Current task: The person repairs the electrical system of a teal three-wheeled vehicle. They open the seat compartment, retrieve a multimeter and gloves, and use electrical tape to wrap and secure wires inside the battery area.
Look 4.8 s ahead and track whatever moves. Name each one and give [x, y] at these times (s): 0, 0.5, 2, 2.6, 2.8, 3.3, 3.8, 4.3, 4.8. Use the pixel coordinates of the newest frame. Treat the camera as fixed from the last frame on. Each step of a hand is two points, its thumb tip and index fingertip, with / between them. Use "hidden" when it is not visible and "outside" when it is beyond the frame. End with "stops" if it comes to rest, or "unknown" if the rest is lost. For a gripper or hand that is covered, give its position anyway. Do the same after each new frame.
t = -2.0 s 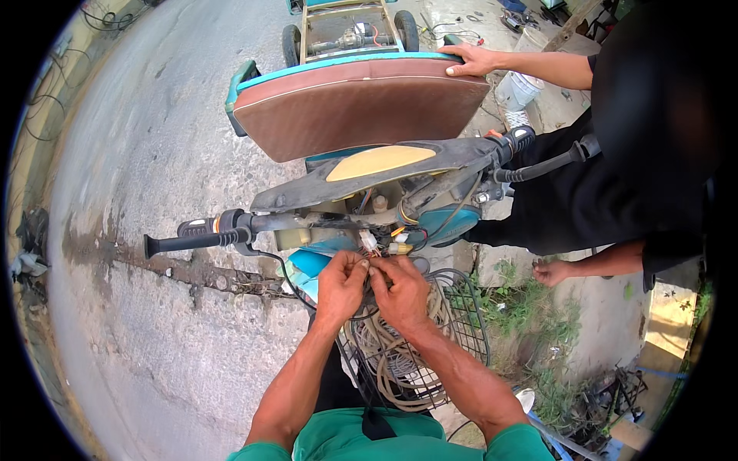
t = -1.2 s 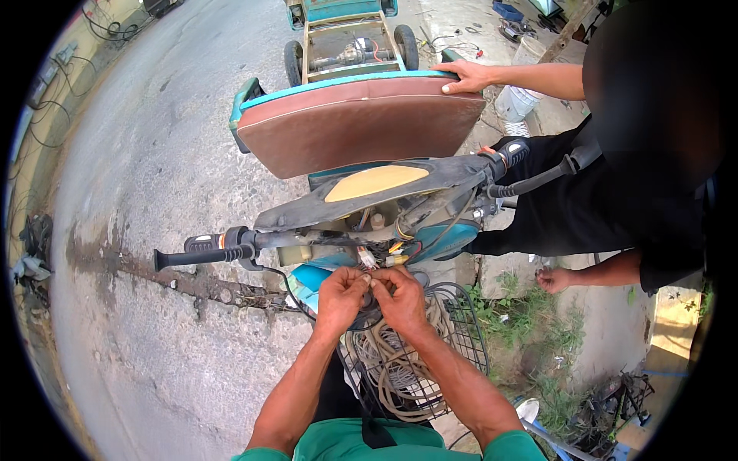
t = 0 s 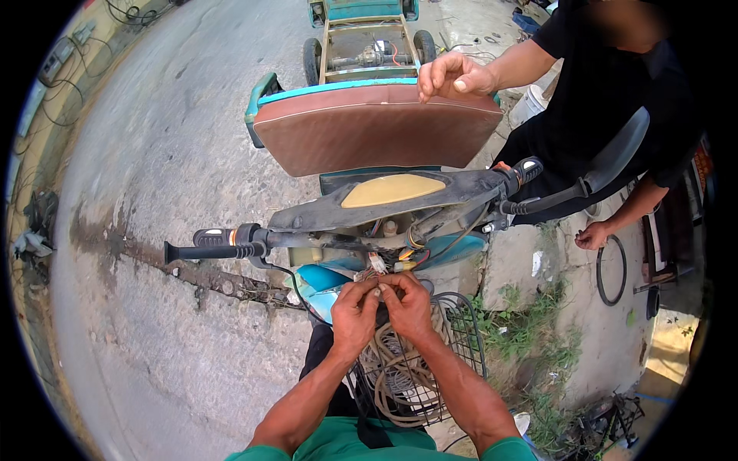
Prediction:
ignition key: hidden hidden hidden [372, 214] [369, 209] [373, 230] [369, 221] [367, 221] [365, 226]
left hand: [374, 293]/[375, 282] [378, 293]/[379, 285] [308, 199]/[323, 202] [367, 208]/[377, 211] [362, 201]/[373, 204] [371, 219]/[370, 232] [360, 221]/[375, 217] [359, 219]/[366, 218] [363, 219]/[359, 222]
right hand: [383, 286]/[383, 281] [386, 286]/[384, 278] [390, 300]/[398, 293] [387, 310]/[393, 296] [382, 291]/[381, 287] [371, 331]/[387, 323] [354, 327]/[371, 324] stops

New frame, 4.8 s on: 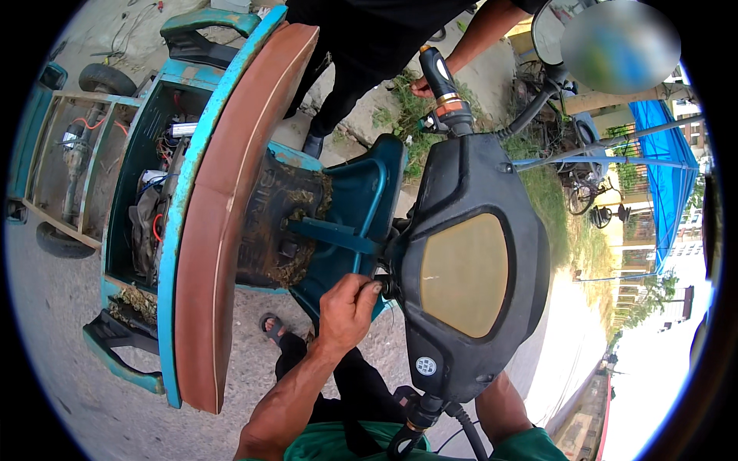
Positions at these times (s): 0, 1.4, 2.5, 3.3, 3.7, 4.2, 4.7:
left hand: [374, 284]/[371, 288] [297, 390]/[296, 386] [138, 427]/[142, 425] [96, 368]/[102, 371] [76, 263]/[81, 261] [115, 258]/[118, 259] [154, 235]/[154, 230]
right hand: [443, 309]/[439, 293] [461, 271]/[450, 259] [471, 286]/[467, 281] [452, 388]/[447, 393] outside [300, 454]/[302, 450] [198, 388]/[219, 370]

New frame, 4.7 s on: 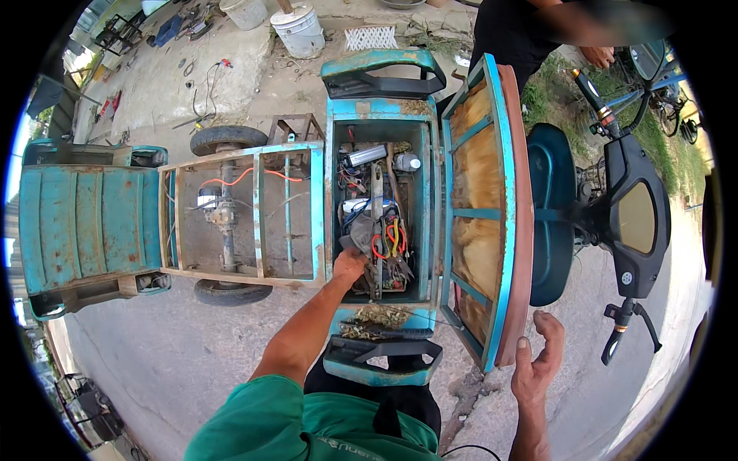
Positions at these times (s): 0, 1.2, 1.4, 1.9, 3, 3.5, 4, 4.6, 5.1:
gray work glove: [361, 234] [321, 315] [302, 321] [263, 316] [339, 329] hidden hidden hidden hidden
left hand: [371, 257]/[365, 252] [312, 299]/[310, 299] [297, 306]/[294, 308] [266, 302]/[278, 299] [398, 328]/[400, 321] [390, 304]/[392, 299] [379, 291]/[379, 296] [389, 283]/[391, 287] [390, 273]/[394, 277]
right hand: [525, 343]/[538, 323] [494, 308]/[502, 287] [496, 307]/[503, 287] [502, 305]/[509, 286] [496, 308]/[505, 291] [406, 201]/[408, 198] [394, 188]/[394, 192] [401, 186]/[401, 188] [402, 177]/[404, 179]

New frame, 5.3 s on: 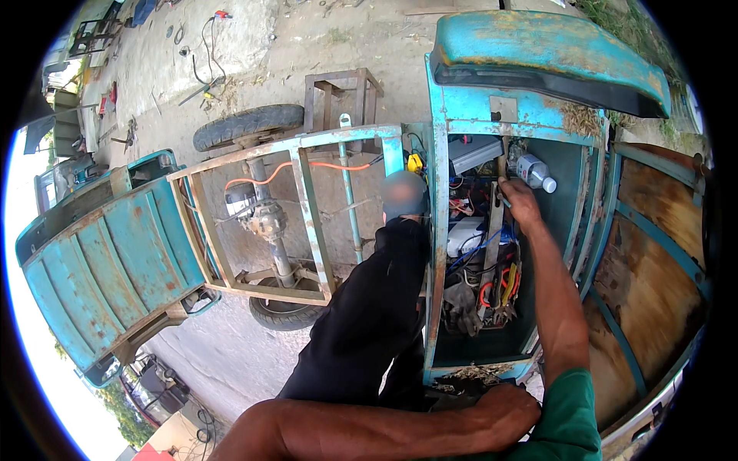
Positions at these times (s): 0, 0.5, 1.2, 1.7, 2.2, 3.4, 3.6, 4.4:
left hand: [509, 426]/[512, 421] [508, 427]/[511, 424] [511, 425]/[514, 423] [509, 427]/[514, 421] [505, 423]/[509, 419] [509, 423]/[510, 419] [511, 420]/[512, 414] [511, 418]/[511, 402]
right hand: [501, 180]/[500, 188] [493, 178]/[493, 180] [480, 180]/[482, 177] [472, 185]/[475, 177] [465, 187]/[467, 180] [462, 192]/[461, 188] [462, 192]/[461, 187] [461, 186]/[463, 182]

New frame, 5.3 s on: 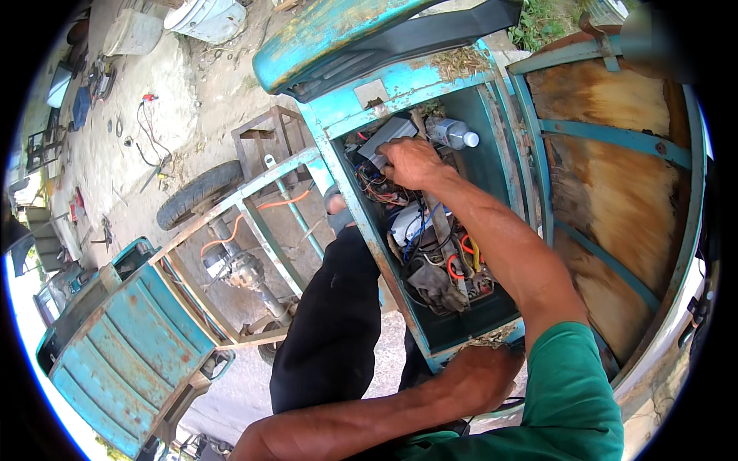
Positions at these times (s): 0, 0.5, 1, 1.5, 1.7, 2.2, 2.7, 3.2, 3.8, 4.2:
gray work glove: hidden [493, 327] [510, 326] [494, 322] [481, 319] [451, 295] [458, 312] [432, 364] [450, 293] [453, 296]
black and yellow handled pliers: [472, 252] [472, 252] [472, 252] [472, 252] [472, 252] [472, 252] [473, 256] [518, 269] [493, 224] [488, 221]
left hand: [509, 382]/[507, 365] [542, 327]/[538, 305] [545, 329]/[542, 304] [533, 259]/[523, 251] [534, 264]/[525, 254] [525, 260]/[522, 252] [531, 262]/[526, 250] [531, 317]/[521, 249] [531, 270]/[507, 225] [531, 265]/[501, 219]
right hand: [388, 171]/[388, 159] [492, 274]/[464, 267] [530, 316]/[517, 313] [499, 324]/[504, 311] [484, 319]/[491, 307] [458, 283]/[478, 271] [458, 298]/[465, 294] [451, 342]/[466, 326] [468, 275]/[474, 258] [470, 268]/[475, 257]

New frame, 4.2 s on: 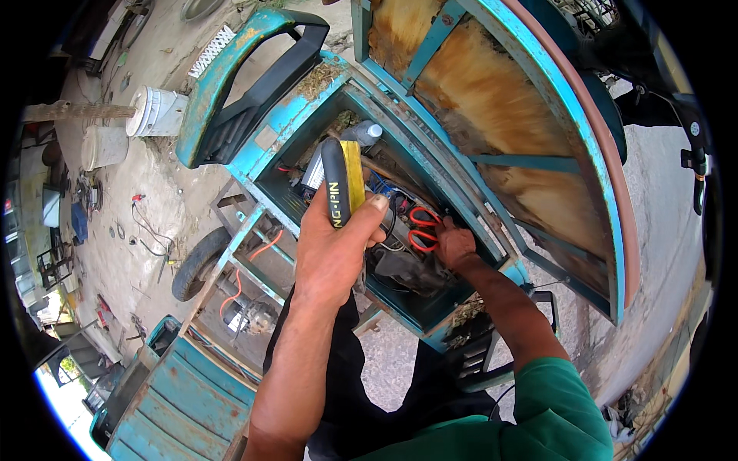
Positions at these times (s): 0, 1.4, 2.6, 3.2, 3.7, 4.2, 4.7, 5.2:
gray work glove: [434, 273] [388, 302] [431, 297] [426, 282] [431, 280] [435, 279] [436, 254] [441, 258]
black and yellow handled pliers: [343, 184] [285, 170] [260, 153] [294, 145] [298, 177] [296, 175] [272, 190] [317, 189]
orange-handled scissors: [424, 229] [340, 162] [242, 161] [229, 171] [156, 219] [147, 219] [129, 210] [158, 200]
yellow and gray screwdriver: hidden [331, 187] [257, 210] [285, 200] [308, 188] [307, 186] [292, 200] [347, 204]
left hand: [379, 199]/[361, 179] [316, 192]/[361, 155] [220, 224]/[292, 168] [253, 210]/[323, 152] [297, 206]/[323, 156] [297, 207]/[326, 159] [283, 213]/[316, 166] [335, 221]/[370, 167]
right hand: [439, 242]/[440, 230] [393, 258]/[385, 152] [427, 279]/[438, 264] [431, 268]/[436, 249] [429, 263]/[434, 244] [437, 264]/[434, 248] [437, 226]/[435, 201] [433, 188]/[423, 137]

